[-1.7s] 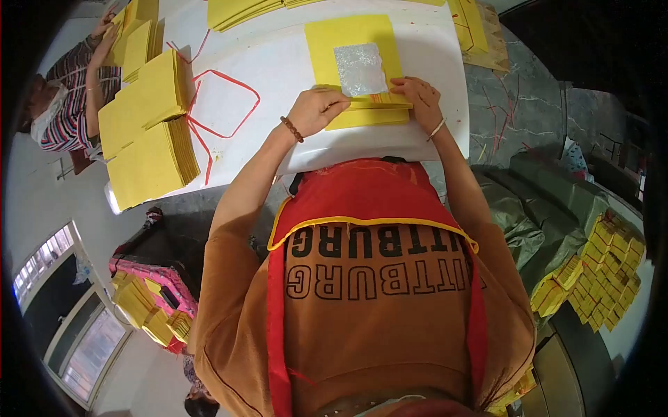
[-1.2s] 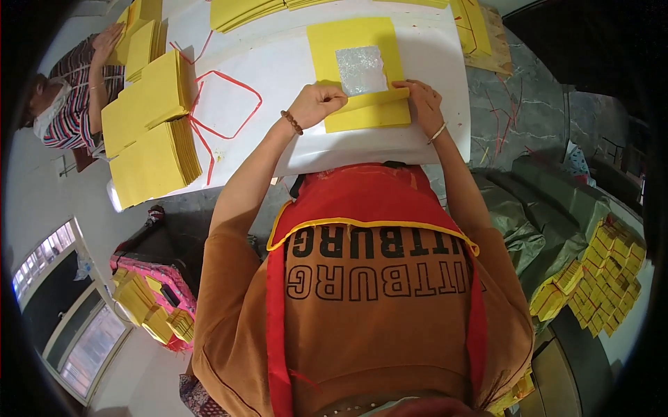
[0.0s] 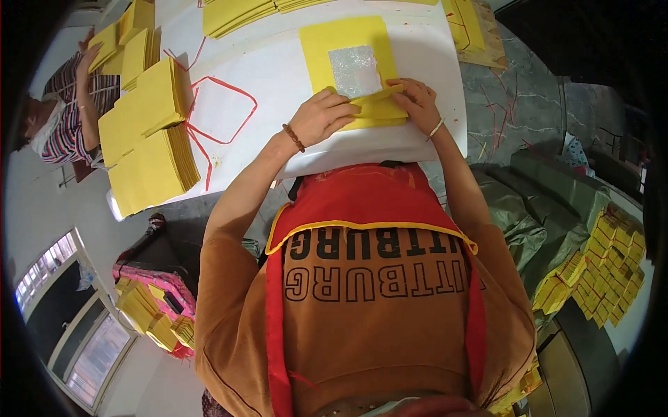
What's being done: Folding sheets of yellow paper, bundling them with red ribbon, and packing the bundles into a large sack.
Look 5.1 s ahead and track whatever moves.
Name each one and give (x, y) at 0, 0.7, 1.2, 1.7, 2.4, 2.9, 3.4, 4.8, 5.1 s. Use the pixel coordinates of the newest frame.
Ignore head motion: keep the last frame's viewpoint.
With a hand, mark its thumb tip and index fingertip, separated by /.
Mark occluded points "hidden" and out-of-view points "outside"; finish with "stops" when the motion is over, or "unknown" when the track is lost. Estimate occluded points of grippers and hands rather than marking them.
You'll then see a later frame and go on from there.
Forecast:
yellow paper with silver foil patch: (352, 66) (351, 65) (352, 65) (352, 65) (353, 67) (352, 66) (353, 67) (360, 106) (356, 79)
left hand: (350, 123)/(358, 109) (349, 124)/(359, 108) (346, 131)/(358, 107) (347, 129)/(356, 110) (338, 102)/(337, 103) (336, 96)/(340, 96) (338, 96)/(338, 99) (324, 118)/(331, 109) (325, 91)/(318, 97)
right hand: (397, 96)/(391, 85) (394, 99)/(389, 86) (395, 96)/(389, 86) (394, 97)/(389, 86) (404, 90)/(397, 82) (402, 89)/(396, 82) (403, 87)/(397, 82) (391, 116)/(383, 103) (387, 87)/(389, 72)

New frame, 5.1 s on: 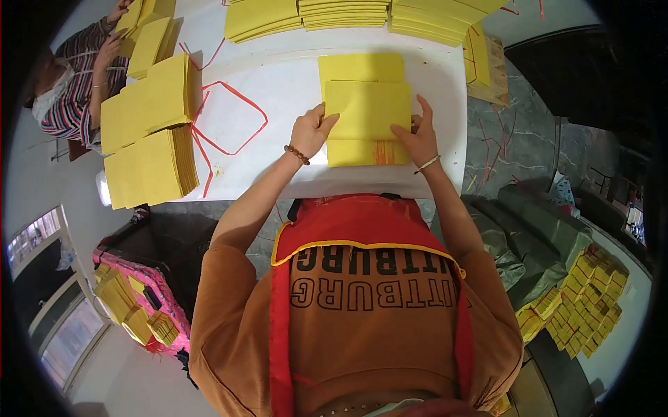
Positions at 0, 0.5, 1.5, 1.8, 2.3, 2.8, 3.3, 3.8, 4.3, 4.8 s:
yellow paper with silver foil patch: (367, 111) (366, 114) (362, 102) (375, 113) (271, 23) (273, 15) (270, 16) hidden hidden hidden
left hand: (336, 118)/(327, 122) (336, 115)/(325, 93) (360, 144)/(366, 109) (369, 136)/(375, 115) (254, 47)/(258, 43) (262, 33)/(273, 8) (275, 41)/(273, 11) (343, 159)/(355, 133) (348, 156)/(348, 151) (347, 145)/(347, 142)
right hand: (396, 123)/(400, 108) (395, 121)/(401, 107) (364, 146)/(374, 114) (386, 132)/(395, 105) (401, 109)/(409, 91) (396, 123)/(407, 100) (398, 119)/(410, 95) (395, 123)/(396, 106) (400, 114)/(399, 104) (401, 113)/(399, 104)

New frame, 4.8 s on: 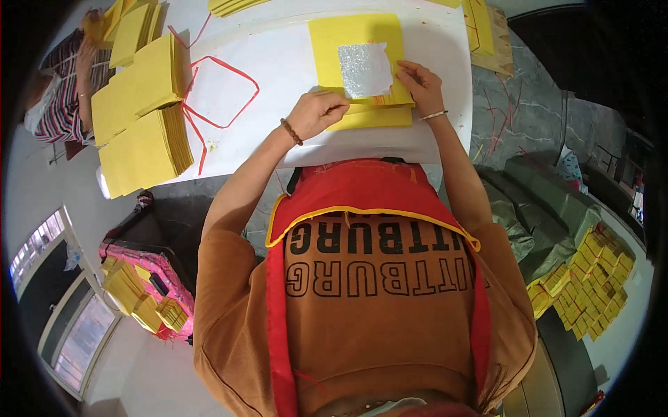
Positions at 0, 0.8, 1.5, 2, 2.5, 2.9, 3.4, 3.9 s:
left hand: (343, 109)/(343, 107) (336, 100)/(339, 103) (352, 122)/(367, 105) (354, 133)/(363, 126) (345, 98)/(347, 91) (347, 77)/(345, 76) (325, 100)/(342, 86) (328, 86)/(326, 83)
right hand: (400, 75)/(397, 67) (404, 104)/(393, 84) (401, 92)/(397, 84) (402, 106)/(397, 92) (415, 100)/(408, 83) (404, 94)/(399, 82) (403, 95)/(399, 84) (397, 95)/(393, 82)

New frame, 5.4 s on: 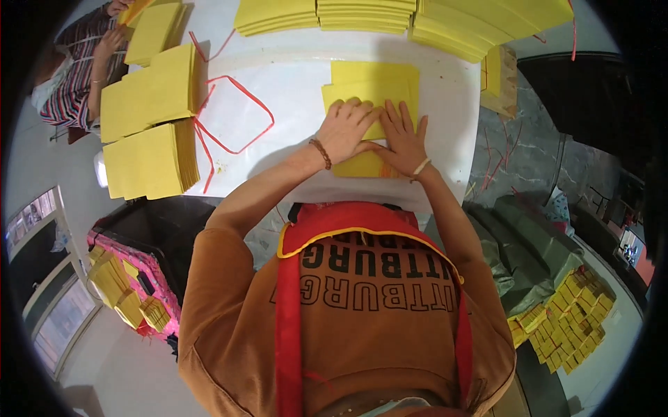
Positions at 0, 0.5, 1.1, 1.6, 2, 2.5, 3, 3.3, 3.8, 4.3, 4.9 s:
yellow paper with silver foil patch: (367, 109) (290, 7) outside outside hidden hidden hidden hidden hidden hidden hidden
left hand: (376, 140)/(379, 108) (258, 28)/(274, 17) (281, 20)/(297, 3) (275, 28)/outside (362, 176)/(372, 155) (365, 159)/(362, 155) (363, 148)/(360, 145) (357, 158)/(363, 134) (339, 142)/(354, 135) (348, 122)/(344, 117) (357, 123)/(360, 105)
right hand: (378, 138)/(384, 111) (426, 117)/(429, 103) (424, 122)/(425, 111) (405, 136)/(407, 122) (402, 129)/(404, 115) (402, 124)/(402, 114) (418, 139)/(414, 127) (404, 148)/(405, 138) (408, 158)/(404, 140) (403, 127)/(413, 112) (399, 125)/(409, 114)

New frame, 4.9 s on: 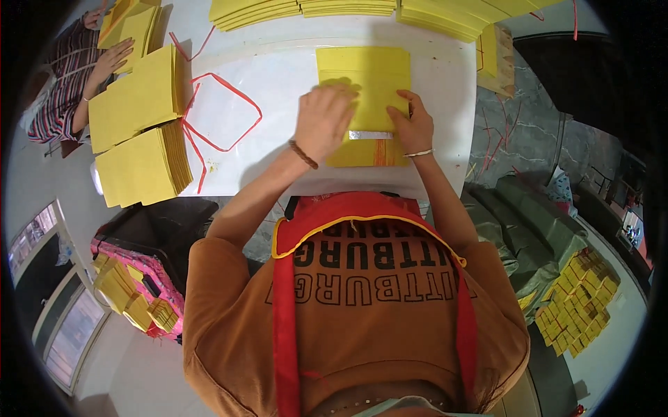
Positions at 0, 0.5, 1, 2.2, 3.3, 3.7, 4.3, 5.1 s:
yellow paper with silver foil patch: (367, 102) (366, 102) (354, 73) outside hidden hidden hidden hidden
left hand: (345, 110)/(347, 90) (360, 119)/(363, 95) (330, 93)/(341, 72) (250, 21)/outside (354, 142)/(351, 140) (349, 133)/(349, 134) (348, 130)/(350, 132) (351, 161)/(372, 144)
right hand: (390, 108)/(400, 96) (365, 140)/(374, 108) (439, 101)/(438, 88) (391, 123)/(393, 107) (395, 111)/(391, 100) (418, 123)/(410, 111) (401, 136)/(395, 122) (402, 129)/(396, 119)

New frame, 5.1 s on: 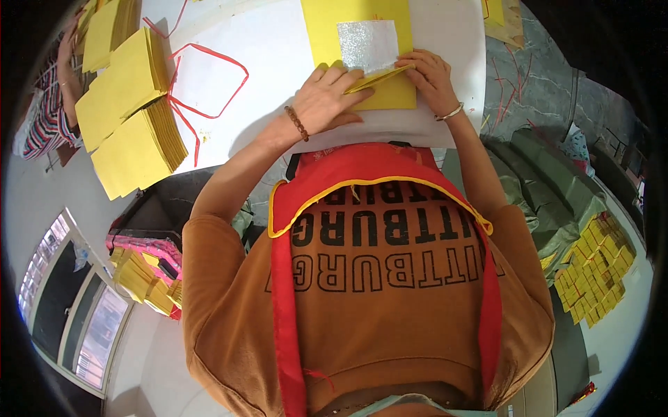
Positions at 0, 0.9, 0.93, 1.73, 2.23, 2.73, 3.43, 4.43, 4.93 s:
yellow paper with silver foil patch: (363, 45) (363, 50) (362, 50) (369, 59) (365, 57) (365, 52) (365, 52) outside outside
left hand: (353, 110)/(374, 89) (338, 93)/(337, 53) (336, 91)/(338, 56) (332, 68)/(325, 59) (329, 56)/(320, 53) (367, 70)/(360, 40) (368, 82)/(370, 49) outside outside
right hand: (407, 72)/(399, 62) (403, 75)/(402, 60) (403, 76)/(403, 61) (398, 79)/(399, 60) (394, 59)/(398, 43) (392, 55)/(398, 40) (369, 98)/(379, 65) (412, 57)/(417, 37) (408, 61)/(413, 41)

